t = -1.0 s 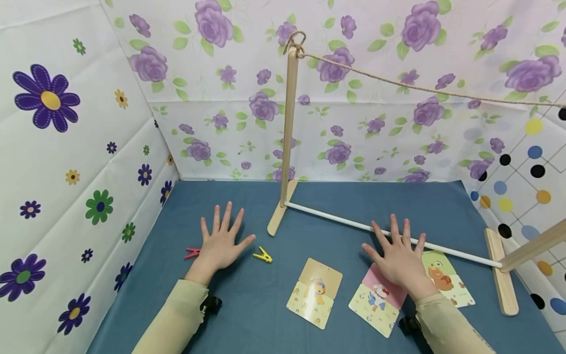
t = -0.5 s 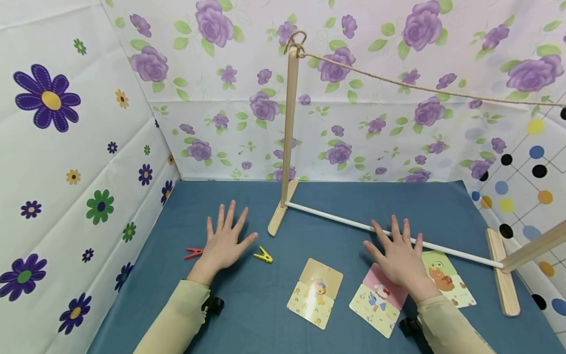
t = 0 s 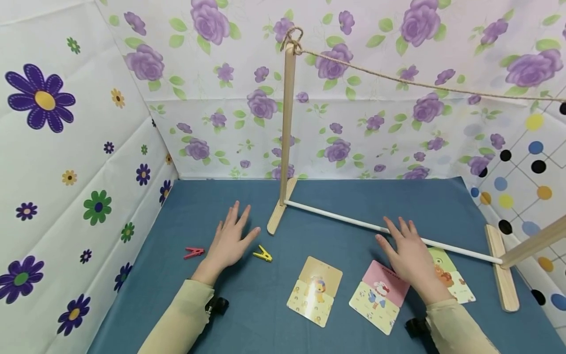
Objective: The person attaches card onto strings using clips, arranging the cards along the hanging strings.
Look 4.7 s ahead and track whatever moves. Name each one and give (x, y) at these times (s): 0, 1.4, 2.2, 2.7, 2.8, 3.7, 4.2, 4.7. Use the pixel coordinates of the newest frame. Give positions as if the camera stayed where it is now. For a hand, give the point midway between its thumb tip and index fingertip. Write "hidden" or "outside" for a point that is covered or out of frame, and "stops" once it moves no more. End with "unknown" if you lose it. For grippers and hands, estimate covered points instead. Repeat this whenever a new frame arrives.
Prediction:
left hand: (253, 216) (272, 193) (279, 185) (280, 179) (281, 178) (280, 176) (275, 176) (269, 177)
right hand: (376, 226) (472, 238) (510, 256) (522, 254) (523, 252) (528, 247) (518, 238) (507, 226)

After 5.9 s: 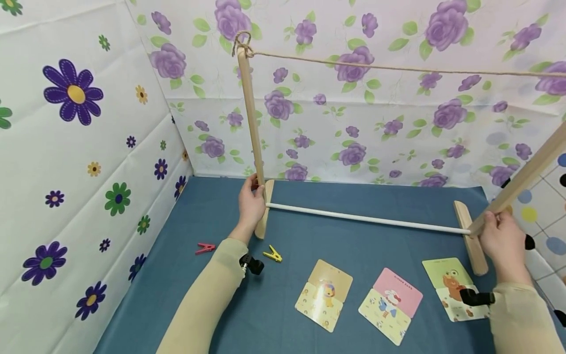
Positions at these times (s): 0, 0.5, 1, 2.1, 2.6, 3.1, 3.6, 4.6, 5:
wooden rack with string: (366, 219) (357, 216) (352, 213) (337, 210) (333, 210) stops
left hand: (259, 179) (249, 179) (246, 180) (231, 180) (226, 180) (224, 180) (222, 180) (222, 185) (220, 194)
right hand: (483, 212) (468, 205) (460, 198) (440, 191) (433, 191) (432, 190) (430, 190) (430, 211) (430, 230)

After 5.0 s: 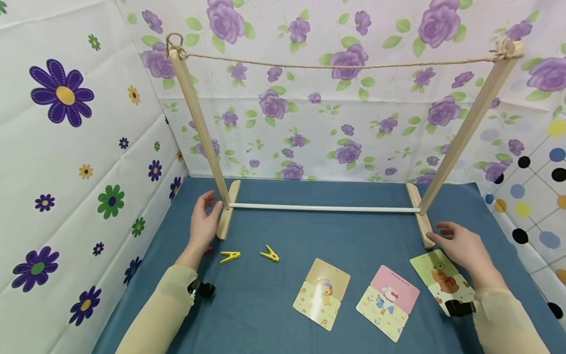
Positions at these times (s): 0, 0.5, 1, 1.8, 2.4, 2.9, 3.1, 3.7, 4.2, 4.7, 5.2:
left hand: (216, 195) (227, 205) (246, 218) (269, 246) (269, 249) (268, 250) (267, 250) (267, 251) (268, 253) (269, 253) (269, 247)
right hand: (425, 227) (432, 252) unknown

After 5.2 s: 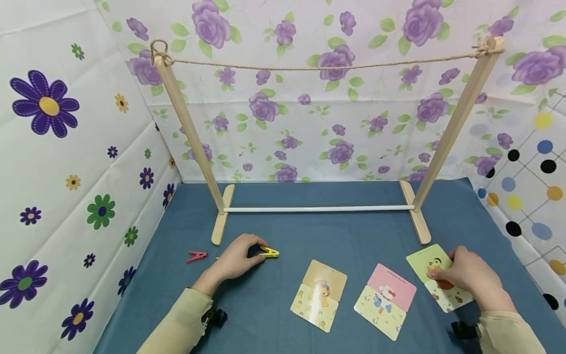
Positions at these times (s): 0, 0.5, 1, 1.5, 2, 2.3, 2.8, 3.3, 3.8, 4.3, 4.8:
green bear card: (440, 277) (442, 277) (442, 275) (439, 270) (436, 256) (432, 249) (423, 240) (415, 230) (413, 217) (413, 207) (411, 192)
yellow clothespin: (270, 253) (270, 251) (270, 250) (271, 250) (272, 250) (274, 250) (274, 246) (279, 234) (292, 219) (296, 204) (306, 187)
left hand: (264, 251) (265, 247) (265, 246) (265, 246) (266, 246) (267, 246) (268, 243) (273, 232) (284, 218) (288, 203) (297, 187)
right hand: (432, 264) (435, 262) (438, 263) (435, 256) (435, 245) (431, 241) (424, 235) (417, 226) (416, 217) (416, 209) (415, 193)

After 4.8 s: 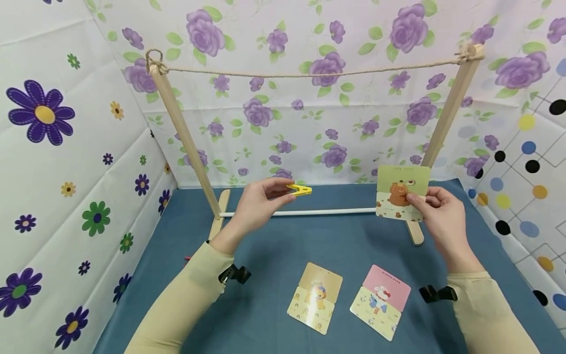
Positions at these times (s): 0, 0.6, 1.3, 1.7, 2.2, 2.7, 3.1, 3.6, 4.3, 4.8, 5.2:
green bear card: (402, 193) (400, 180) (400, 161) (400, 153) (400, 147) (403, 135) (403, 127) (402, 122) stops
yellow clothespin: (300, 190) (310, 174) (328, 140) (337, 124) (348, 108) (361, 90) (372, 71) (381, 60) (400, 57) (399, 64) (398, 68)
left hand: (291, 190) (302, 175) (318, 140) (324, 121) (335, 106) (349, 87) (358, 68) (367, 56) (386, 53) (387, 58) (386, 65)
right hand: (406, 194) (403, 182) (402, 165) (403, 157) (401, 149) (406, 140) (405, 130) (404, 126) stops

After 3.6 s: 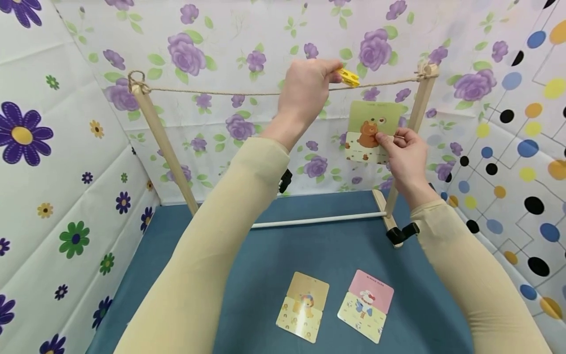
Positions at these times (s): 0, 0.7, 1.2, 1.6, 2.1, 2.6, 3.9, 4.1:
yellow clothespin: (349, 78) (366, 75) (366, 80) (366, 84) (367, 87) (367, 89) (370, 97) (369, 99)
left hand: (337, 74) (354, 72) (355, 76) (355, 82) (355, 85) (356, 85) (356, 90) (356, 91)

